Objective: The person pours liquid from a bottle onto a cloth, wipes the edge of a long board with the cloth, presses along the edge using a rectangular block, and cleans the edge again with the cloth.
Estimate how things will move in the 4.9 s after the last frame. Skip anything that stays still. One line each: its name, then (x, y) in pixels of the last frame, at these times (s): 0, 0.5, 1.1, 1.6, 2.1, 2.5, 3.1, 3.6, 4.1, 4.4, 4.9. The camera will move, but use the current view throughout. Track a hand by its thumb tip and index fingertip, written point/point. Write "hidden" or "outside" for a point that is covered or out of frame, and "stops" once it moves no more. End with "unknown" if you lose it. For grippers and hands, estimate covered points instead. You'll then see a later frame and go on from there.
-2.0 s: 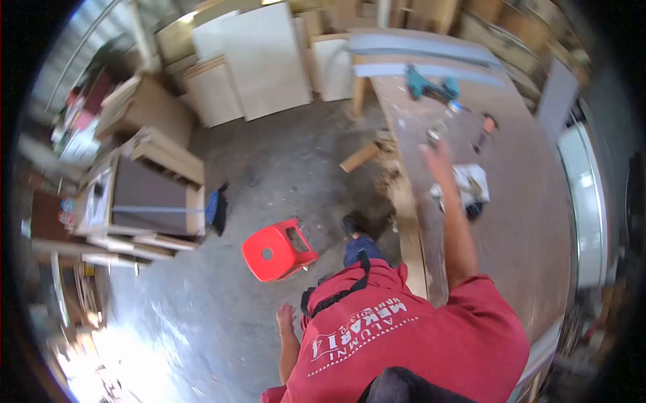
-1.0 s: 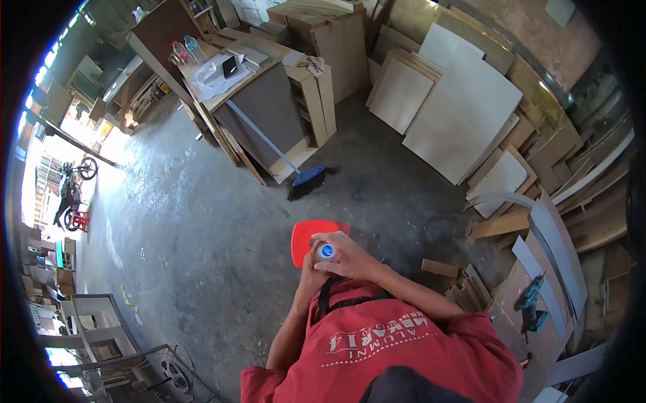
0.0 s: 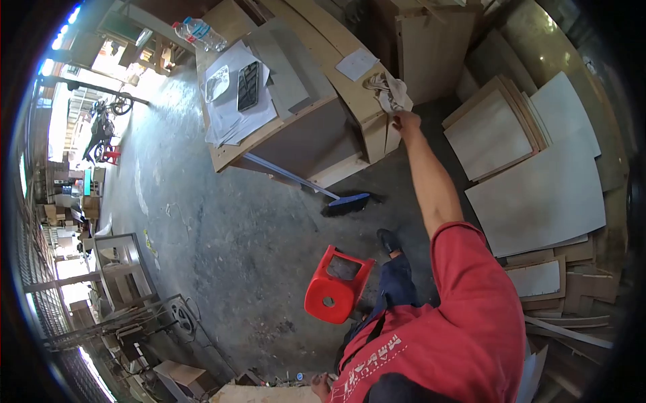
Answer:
clear plastic bottle with blue and white cap: (308, 380) (302, 368) (288, 402) (239, 389) (203, 391) (183, 396) (171, 395) (163, 395) outside outside outside
stained white cloth: (390, 94) (407, 372) hidden hidden (157, 329) (161, 348) (165, 362) (160, 392) (168, 399) outside outside
left hand: (329, 371)/(317, 371) (313, 362)/(305, 360) (294, 397)/(288, 395) (243, 385)/(241, 384) (203, 387)/(203, 386) (182, 392)/(182, 393) (171, 391)/(173, 393) (162, 391)/(164, 390) (167, 402)/(169, 402) outside outside
right hand: (397, 110)/(398, 110) (425, 305)/(428, 292) (360, 339)/(364, 336) (277, 324)/(280, 322) (145, 331)/(148, 330) (192, 340)/(194, 337) (164, 363)/(164, 363) (157, 388)/(159, 388) (168, 398)/(169, 400) outside outside

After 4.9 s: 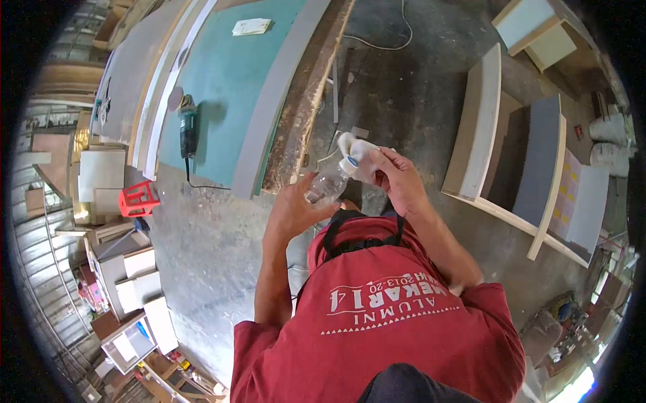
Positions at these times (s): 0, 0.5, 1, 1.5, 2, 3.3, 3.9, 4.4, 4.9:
clear plastic bottle with blue and white cap: (330, 183) (267, 186) (246, 154) (209, 138) (211, 139) (211, 139) (211, 139) (211, 139) (223, 94)
stained white cloth: (362, 158) (303, 169) (282, 145) (271, 92) (268, 158) (311, 46) outside outside (340, 42)
long grey laminated board: (278, 91) (278, 91) (278, 91) (278, 91) (272, 99) (273, 72) (283, 42) (283, 27) (283, 27)
left hand: (335, 207)/(313, 174) (274, 207)/(263, 176) (259, 175)/(248, 153) (224, 148)/(208, 147) (235, 192)/(235, 185) (239, 203)/(246, 202) (238, 206)/(246, 207) (229, 191)/(208, 199) (235, 85)/(223, 87)
right hand: (375, 152)/(362, 153) (322, 153)/(310, 154) (285, 136)/(285, 135) (274, 103)/(271, 101) (255, 185)/(252, 186) (294, 20)/(297, 19) outside outside (350, 27)/(344, 30)

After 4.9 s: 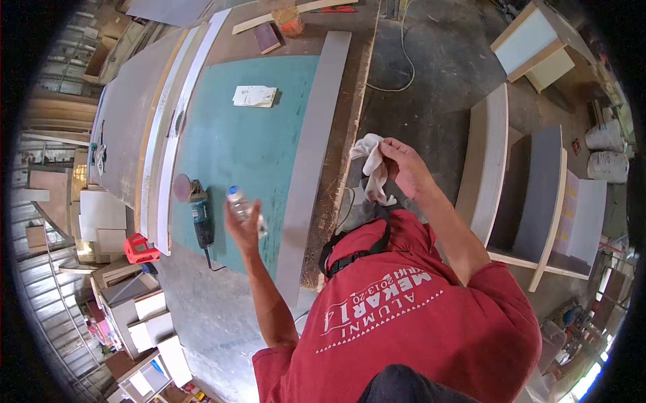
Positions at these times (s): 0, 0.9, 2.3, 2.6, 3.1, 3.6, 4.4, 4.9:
clear plastic bottle with blue and white cap: (243, 210) (314, 187) (249, 197) stops
stained white cloth: (372, 164) (339, 170) (348, 174) (345, 165) (314, 189) (335, 163) (372, 43) (347, 98)
long grey laminated board: (312, 156) (312, 156) (324, 160) (327, 181) (321, 192) (320, 188) (336, 143) (336, 151)
left hand: (256, 200)/(241, 198) (322, 204)/(308, 180) (324, 246)/(307, 225) (323, 241)/(313, 226) (316, 240)/(307, 228) stops
right hand: (383, 144)/(376, 147) (346, 155)/(336, 162) (351, 166)/(349, 167) (343, 157)/(344, 152) (320, 194)/(312, 190) (331, 157)/(330, 157) (361, 23)/(362, 24) (339, 112)/(332, 114)

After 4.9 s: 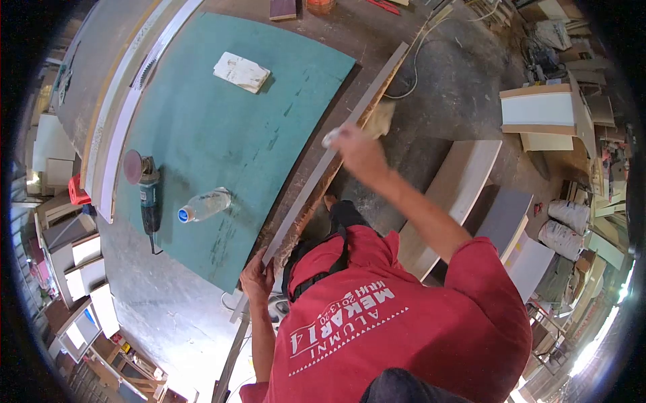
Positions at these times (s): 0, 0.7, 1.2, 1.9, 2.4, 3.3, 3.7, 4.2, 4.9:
stained white cloth: (353, 131) (321, 200) (237, 304) (257, 288) (265, 279) (338, 175) (389, 83) (439, 45) (387, 27)
long grey laminated board: (316, 178) (286, 231) (287, 224) (289, 212) (292, 203) (298, 191) (316, 166) (326, 160) (336, 151)
left hand: (270, 260)/(264, 249) (243, 312)/(235, 306) (245, 308)/(238, 305) (243, 307)/(238, 304) (243, 302)/(236, 300) (243, 305)/(236, 301) (241, 312)/(228, 305) (223, 269)/(213, 263) (350, 121)/(341, 108)
right hand: (339, 144)/(329, 143) (303, 199)/(304, 192) (230, 320)/(231, 317) (240, 300)/(243, 297) (245, 290)/(246, 287) (321, 155)/(323, 151) (384, 68)/(385, 66) (443, 4)/(445, 1) outside

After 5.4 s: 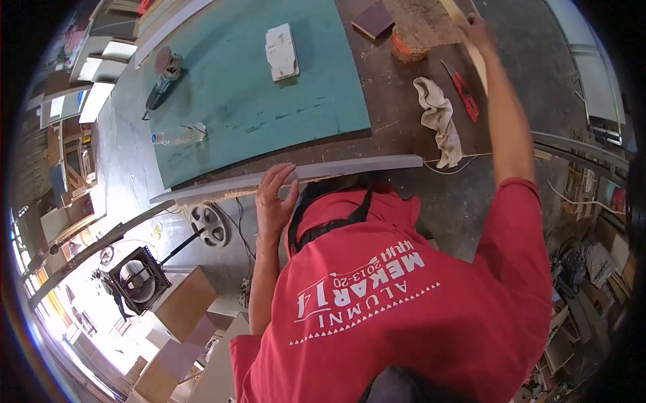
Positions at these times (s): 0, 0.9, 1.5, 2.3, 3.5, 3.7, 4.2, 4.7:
long grey laminated board: (286, 175) (285, 167) (285, 164) (290, 163) (292, 161) (293, 159) (287, 162) (284, 161)
flat white and wood sanding strip: (472, 45) (338, 231) (358, 212) (392, 203) (358, 243) (403, 207) (402, 209) (356, 248)
right hand: (460, 21)/(468, 20) (321, 258)/(336, 242) (340, 229)/(359, 214) (376, 210)/(398, 197) (342, 261)/(361, 246) (385, 210)/(411, 200) (388, 206)/(412, 197) (336, 263)/(359, 253)

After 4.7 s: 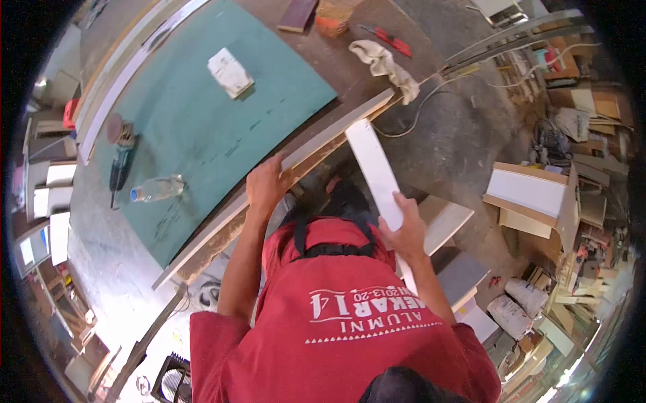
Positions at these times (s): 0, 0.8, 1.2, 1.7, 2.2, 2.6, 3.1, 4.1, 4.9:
long grey laminated board: (271, 175) (253, 203) (259, 193) (263, 187) (258, 187) (266, 193) (270, 190) (300, 166) (300, 166)
flat white and wood sanding strip: (388, 196) (331, 217) (324, 224) (336, 219) (347, 224) (341, 207) (370, 176) (414, 125) (408, 116)
left hand: (287, 172)/(283, 156) (268, 201)/(266, 180) (267, 196)/(264, 179) (266, 195)/(262, 180) (262, 190)/(259, 177) (271, 195)/(268, 178) stops
right hand: (380, 220)/(395, 194) (325, 233)/(328, 208) (322, 237)/(323, 212) (330, 239)/(334, 212) (340, 241)/(345, 214) (334, 222)/(340, 195) (358, 184)/(369, 161) (403, 128)/(410, 109) (400, 126)/(407, 105)

